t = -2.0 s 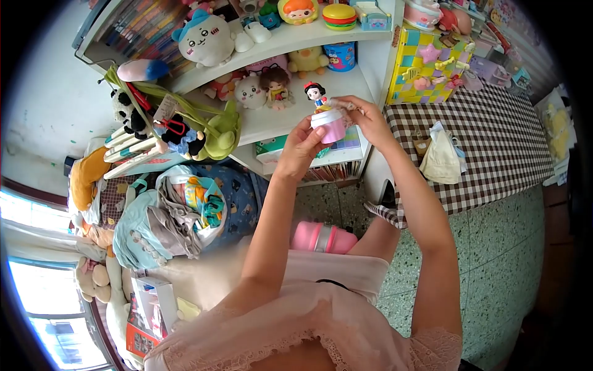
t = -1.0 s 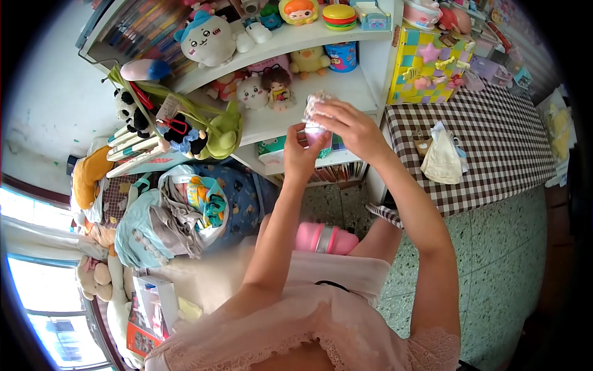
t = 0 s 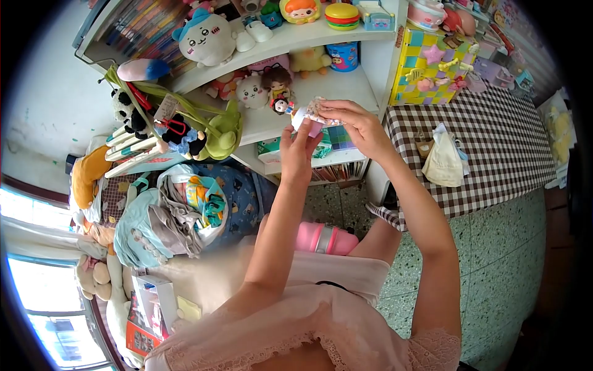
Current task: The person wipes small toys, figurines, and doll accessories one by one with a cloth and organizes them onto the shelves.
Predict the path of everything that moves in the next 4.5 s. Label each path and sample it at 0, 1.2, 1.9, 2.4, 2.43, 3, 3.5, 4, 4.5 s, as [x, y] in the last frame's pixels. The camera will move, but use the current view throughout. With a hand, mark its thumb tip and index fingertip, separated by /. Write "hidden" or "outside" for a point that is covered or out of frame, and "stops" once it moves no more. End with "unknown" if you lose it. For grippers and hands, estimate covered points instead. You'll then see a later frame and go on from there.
Snow White figurine on pink cup: [303, 118] [281, 17] [284, 23] stops
floral cloth: [322, 111] [332, 119] [336, 116] [345, 103] [345, 102] [359, 90] [341, 95] [319, 122] [317, 118]
brown-haired doll: [279, 86] hidden [281, 82] [291, 94] [292, 93] [308, 125] [321, 136] stops
left hand: [305, 120]/[304, 118] [295, 35]/[266, 21] [281, 88]/[267, 66] [302, 98]/[286, 86] [301, 98]/[287, 88] [308, 126]/[312, 120] [324, 138]/[326, 138] [313, 147]/[311, 132] [308, 146]/[306, 131]
right hand: [343, 120]/[324, 112] [350, 115]/[338, 102] [353, 111]/[341, 100] [360, 102]/[350, 92] [361, 101]/[351, 90] [371, 94]/[367, 82] [359, 107]/[345, 86] [343, 122]/[323, 111] [342, 124]/[319, 117]

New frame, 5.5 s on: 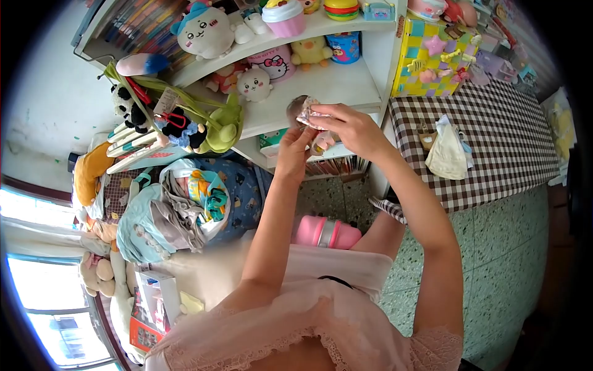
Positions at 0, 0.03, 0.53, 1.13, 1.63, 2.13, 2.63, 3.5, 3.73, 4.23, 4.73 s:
floral cloth: [311, 113] [313, 114] [314, 116] [320, 113] hidden hidden hidden [341, 111] [339, 88] [316, 112] [323, 99]
brown-haired doll: [309, 123] [308, 123] [296, 122] [299, 118] [309, 109] [419, 106] stops
round white bear figure: [254, 84] [254, 84] [254, 84] [254, 84] [254, 84] [254, 84] [254, 84] [266, 89] [313, 110] [327, 131] [315, 123]
left hand: [311, 124]/[316, 124] [310, 124]/[315, 124] [296, 123]/[295, 115] [299, 120]/[298, 113] [309, 112]/[309, 105] [419, 109]/[418, 99] [374, 100]/[375, 90] [286, 95]/[249, 87] [332, 124]/[294, 100] [334, 145]/[313, 111] [332, 138]/[296, 112]
right hand: [340, 122]/[318, 114] [337, 126]/[316, 120] [338, 121]/[316, 116] [345, 115]/[325, 101] [348, 118]/[336, 105] [339, 137]/[337, 131] [362, 121]/[357, 116] [360, 113]/[349, 106] [355, 101]/[342, 81] [339, 120]/[321, 110] [343, 113]/[325, 99]

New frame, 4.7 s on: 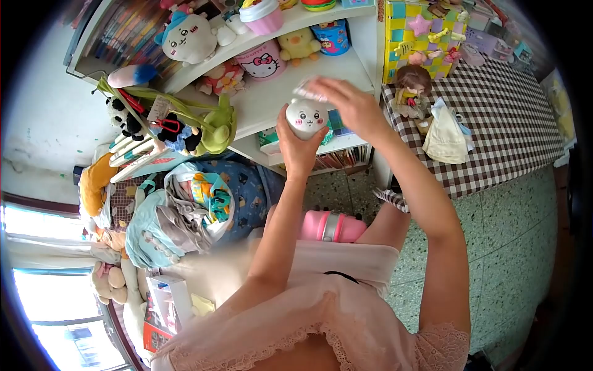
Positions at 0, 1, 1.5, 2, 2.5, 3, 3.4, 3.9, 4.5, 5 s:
floral cloth: [310, 92] [297, 102] [297, 105] [323, 82] [327, 112] [327, 103] [340, 88] [337, 93] [328, 85] [334, 80]
round white bear figure: [307, 117] [302, 126] [294, 122] [306, 115] [436, 93] [461, 102] [457, 95] stops
left hand: [325, 130]/[287, 107] [285, 111]/[305, 109] [272, 113]/[302, 106] [319, 123]/[297, 110] [440, 121]/[425, 61] [456, 121]/[465, 86] [331, 56]/[325, 41] [346, 15]/[322, 6] [322, 124]/[284, 105] [322, 126]/[290, 105]
right hand: [333, 104]/[312, 91] [325, 115]/[301, 107] [327, 113]/[303, 108] [340, 92]/[326, 77] [344, 116]/[333, 108] [346, 105]/[333, 98] [355, 93]/[352, 89] [349, 100]/[345, 91] [348, 86]/[333, 69] [352, 82]/[337, 66]

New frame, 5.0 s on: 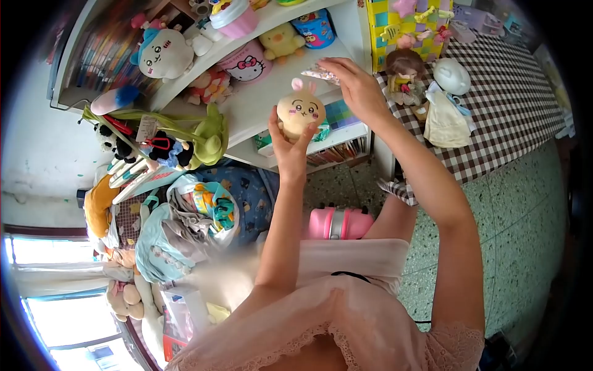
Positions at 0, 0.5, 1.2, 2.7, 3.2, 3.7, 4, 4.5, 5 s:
floral cloth: [321, 74] [293, 104] [299, 88] [468, 87] [500, 134] [517, 118] [300, 79] [323, 69] [320, 75]
round cream rabbit figure: [300, 112] [293, 124] [280, 114] [434, 115] [485, 121] stops
yellow duck plush: [282, 42] [282, 42] [282, 42] [282, 42] [282, 42] [282, 42] [282, 42] [292, 35] [295, 51]
left hand: [314, 124]/[279, 106] [313, 127]/[280, 105] [281, 114]/[278, 110] [441, 133]/[417, 111] [493, 139]/[477, 109] [430, 130]/[429, 118] [336, 112]/[334, 106] [303, 46]/[281, 21] [292, 60]/[282, 35]
right hand: [340, 74]/[322, 60] [318, 114]/[291, 114] [321, 100]/[300, 93] [486, 120]/[491, 93] [500, 145]/[505, 128] [523, 144]/[535, 126] [327, 93]/[305, 81] [336, 84]/[326, 77] [334, 88]/[331, 83]

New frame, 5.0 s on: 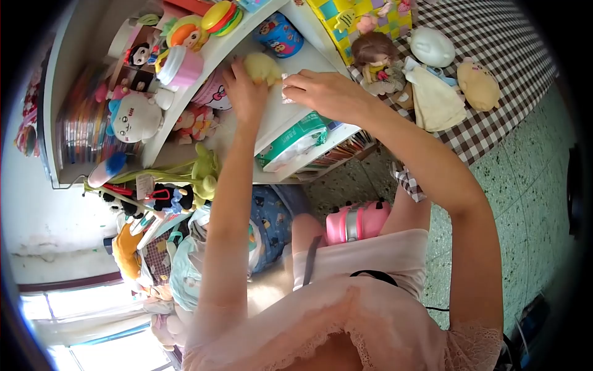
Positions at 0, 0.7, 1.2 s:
yellow duck plush: [260, 70] [217, 122] [217, 122]
left hand: [261, 79]/[241, 57] [266, 85]/[232, 61] [293, 34]/[246, 33]

